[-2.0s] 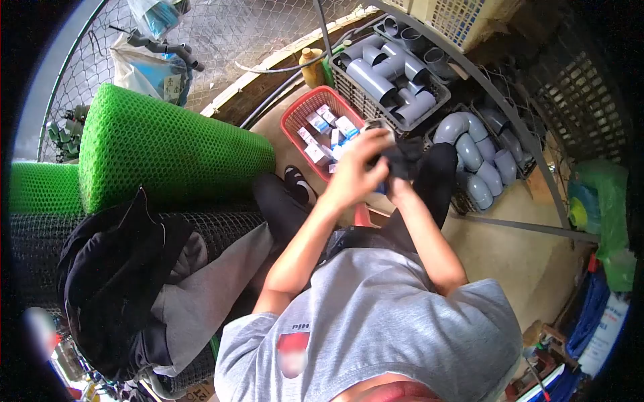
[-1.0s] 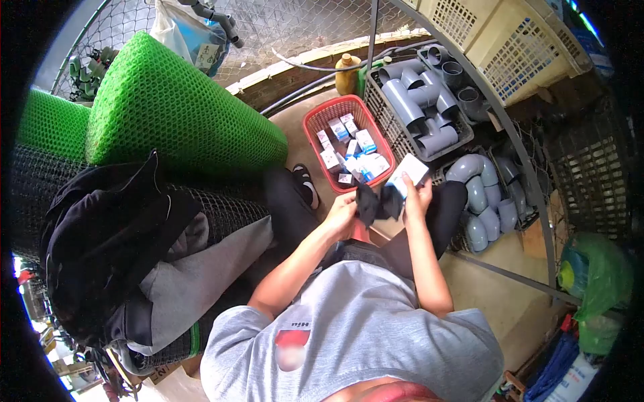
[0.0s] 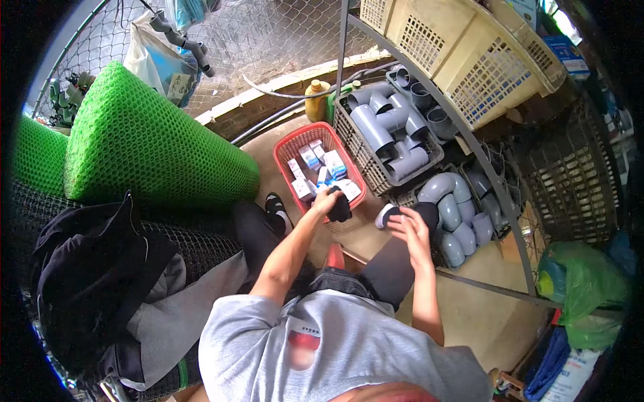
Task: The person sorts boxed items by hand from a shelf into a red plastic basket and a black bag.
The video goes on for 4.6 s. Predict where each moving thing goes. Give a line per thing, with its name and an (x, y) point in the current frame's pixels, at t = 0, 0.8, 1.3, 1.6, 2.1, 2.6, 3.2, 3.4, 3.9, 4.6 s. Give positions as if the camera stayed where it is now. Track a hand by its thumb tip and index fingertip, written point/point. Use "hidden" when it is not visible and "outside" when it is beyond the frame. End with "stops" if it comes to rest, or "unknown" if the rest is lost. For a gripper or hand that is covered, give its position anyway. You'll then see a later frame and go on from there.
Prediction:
black cloth: (339, 207) (413, 236) (440, 233) (441, 229) (441, 228) (376, 196) (341, 215) (332, 222) (363, 210) (336, 216)
white and blue bulb box: hidden hidden hidden hidden (513, 14) (370, 228) (314, 209) (311, 203) (331, 206) (310, 211)
left hand: (341, 191)/(340, 192) (521, 44)/(528, 38) (479, 46)/(470, 37) (491, 48)/(486, 44) outside (364, 208)/(361, 183) (319, 198)/(306, 166) (320, 202)/(311, 172) (340, 216)/(299, 161) (320, 223)/(273, 174)
right hand: (401, 218)/(399, 209) (426, 232)/(414, 222) (453, 231)/(438, 221) (454, 226)/(441, 218) (454, 231)/(446, 218) (384, 210)/(385, 180) (336, 231)/(333, 206) (337, 228)/(344, 192) (362, 215)/(366, 181) (345, 221)/(338, 205)

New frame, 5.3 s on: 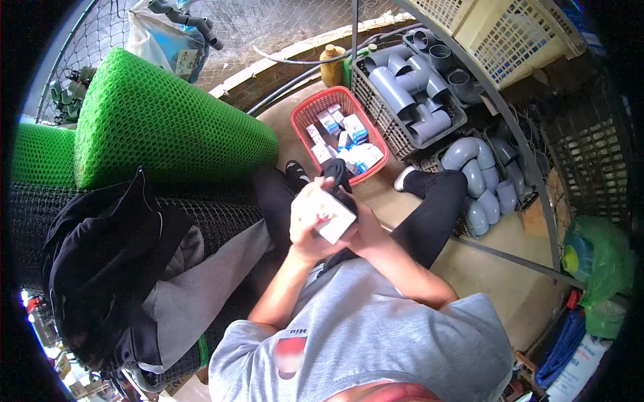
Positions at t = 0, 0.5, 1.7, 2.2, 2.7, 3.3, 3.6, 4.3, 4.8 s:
black cloth: (338, 179) (367, 199) (406, 183) (432, 176) (425, 170) (426, 171) (425, 166) (421, 167) (420, 167)
white and blue bulb box: (330, 215) (329, 185) (399, 165) (422, 164) (419, 155) (421, 157) (419, 156) stops
left hand: (361, 226)/(311, 211) (329, 175)/(331, 175) (370, 164)/(366, 148) (365, 168)/(361, 149) (348, 155)/(347, 156) (342, 128)/(335, 127) (345, 112)/(329, 104) (348, 116)/(333, 108) (340, 113)/(329, 109)
right hand: (336, 203)/(328, 190) (376, 189)/(367, 189) (401, 165)/(401, 165) (427, 164)/(424, 162) (423, 153)/(418, 151) (424, 153)/(422, 152) (421, 151)/(421, 153) stops

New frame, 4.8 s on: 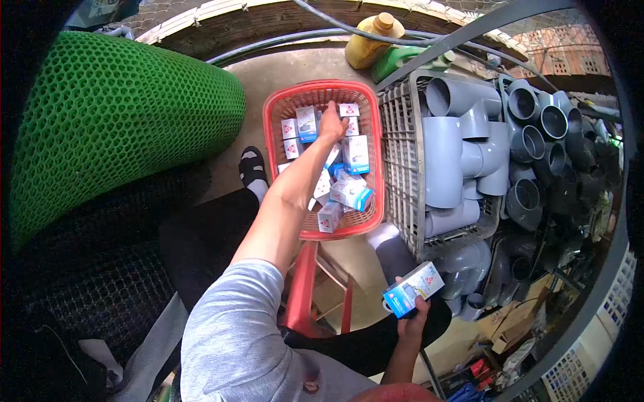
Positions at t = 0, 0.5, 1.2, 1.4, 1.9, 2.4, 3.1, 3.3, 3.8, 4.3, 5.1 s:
small white bulb box: (348, 110) (331, 111) (336, 122) (337, 128) (335, 115) stops
left hand: (346, 119)/(333, 104) (342, 122)/(327, 113) (341, 134)/(336, 109) (336, 142)/(336, 118) (331, 124)/(338, 106) (332, 155)/(331, 137) (323, 153)/(317, 133) (321, 154)/(318, 134) (340, 152)/(325, 128) (333, 139)/(322, 131) (341, 141)/(320, 137)

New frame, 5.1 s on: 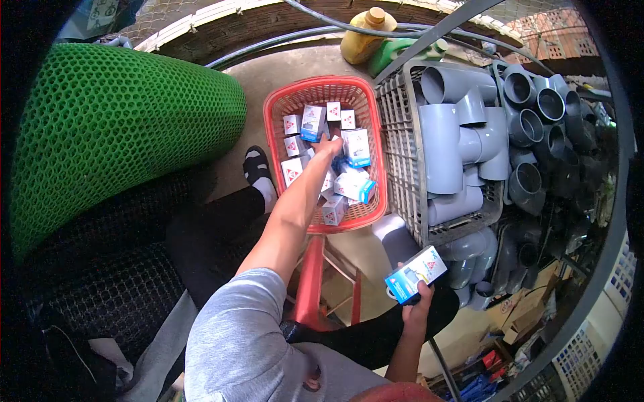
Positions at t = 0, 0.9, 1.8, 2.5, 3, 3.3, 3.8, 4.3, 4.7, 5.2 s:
black cloth: (412, 299) (396, 275) (375, 261) (374, 264) (371, 262) (375, 259) (376, 259) (372, 259) stops
white and blue bulb box: (354, 186) (354, 186) (354, 186) (356, 187) (321, 126) (327, 126) (332, 148) (328, 148) (328, 148) (333, 149)
white and blue bulb box: (416, 274) (380, 265) (313, 140) (314, 121) stops
left hand: (342, 135)/(321, 133) (320, 140)/(315, 111) (325, 161)/(302, 145) (357, 203)/(357, 177) (335, 138)/(321, 133) (335, 139)/(316, 127) (328, 147)/(319, 133) (317, 135)/(304, 112) (310, 139)/(306, 124) (329, 147)/(319, 130)
right hand: (421, 282)/(419, 260) (380, 273)/(389, 257) (361, 264)/(370, 260) (360, 270)/(371, 263) (358, 267)/(367, 259) (364, 262)/(371, 256) (365, 262)/(370, 256) (362, 261)/(365, 253) stops

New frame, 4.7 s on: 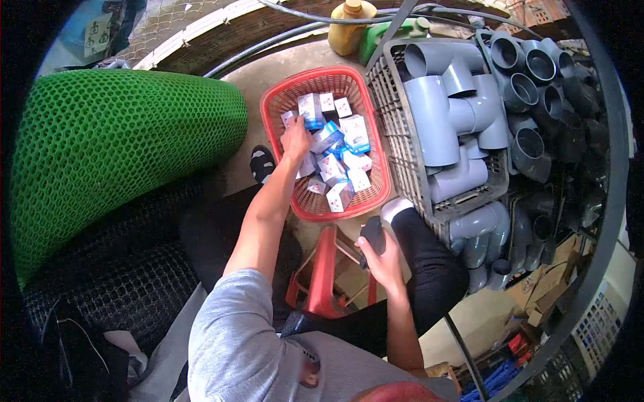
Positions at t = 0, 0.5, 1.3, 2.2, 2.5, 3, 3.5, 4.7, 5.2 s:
black cloth: (371, 236) (373, 235) (379, 260) (382, 259) (383, 259) (383, 281) (427, 276) (401, 297) hidden
white and blue bulb box: (326, 138) (331, 138) (396, 230) (393, 227) (395, 226) (408, 247) (446, 250) (475, 259) (463, 254)
pair of white and blue bulb boxes: hidden hidden (332, 180) (339, 177) (336, 171) (358, 241) (402, 260) (439, 277) (425, 278)
small white bulb box: (339, 197) (339, 197) (339, 197) (339, 197) (339, 197) (339, 197) (339, 197) (339, 197) (338, 180)
left hand: (308, 131)/(302, 117) (327, 137)/(316, 122) (349, 202)/(353, 190) (341, 184)/(330, 153) (335, 187)/(317, 146) (365, 262)/(334, 223) (409, 293)/(385, 249) (337, 199)/(331, 185) (335, 192)/(344, 169)
right hand: (363, 239)/(365, 230) (363, 238)/(366, 232) (380, 238)/(392, 220) (379, 239)/(388, 225) (381, 238)/(390, 223) (406, 268)/(391, 232) (458, 262)/(432, 227) (448, 260)/(432, 246) (428, 265)/(411, 255)

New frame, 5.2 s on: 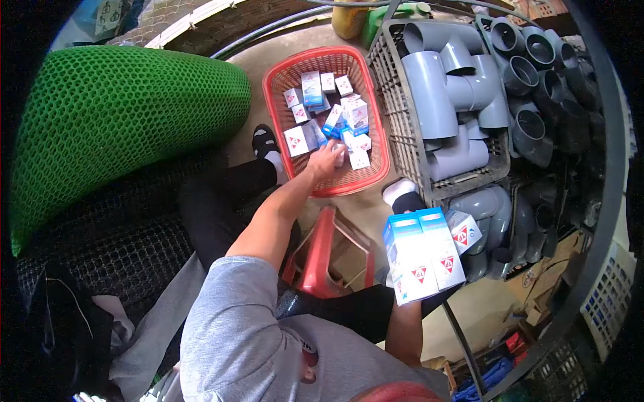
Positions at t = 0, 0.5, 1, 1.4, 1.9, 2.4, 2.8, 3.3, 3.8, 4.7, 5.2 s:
black cloth: hidden hidden hidden (381, 274) (379, 273) (377, 272) (378, 259) (378, 241) (367, 233) (371, 229) (349, 232)
red plastic basket: (327, 121) (327, 121) (327, 121) (327, 121) (327, 121) (313, 130) stops
white and blue bulb box: (462, 231) (459, 227) (460, 229) (461, 231) (457, 229) (457, 231) (447, 223) (397, 207) (389, 200) (367, 202) (346, 202)
pair of white and blue bulb boxes: (423, 254) (420, 252) (422, 253) (421, 254) (418, 251) (415, 250) (400, 242) (349, 238) (339, 218) (316, 158) (315, 163)
small white bulb box: (337, 154) (333, 154) (330, 153) (326, 154) (319, 156) (292, 162) (294, 163) (298, 176) stops
left hand: (335, 169)/(344, 146) (340, 169)/(333, 152) (338, 164)/(324, 152) (329, 162)/(321, 154) (333, 167)/(332, 158) (306, 164)/(305, 160) (308, 174)/(307, 169) (337, 261)/(347, 201) (337, 237)/(340, 195) (328, 161)/(312, 151) (336, 207)/(336, 194)
right hand: (426, 242)/(408, 229) (421, 239)/(405, 225) (426, 244)/(406, 230) (428, 249)/(405, 235) (428, 252)/(402, 236) (430, 251)/(402, 234) (432, 242)/(405, 217) (400, 215)/(377, 197) (385, 205)/(373, 198) (363, 214)/(365, 210) (345, 221)/(345, 225)

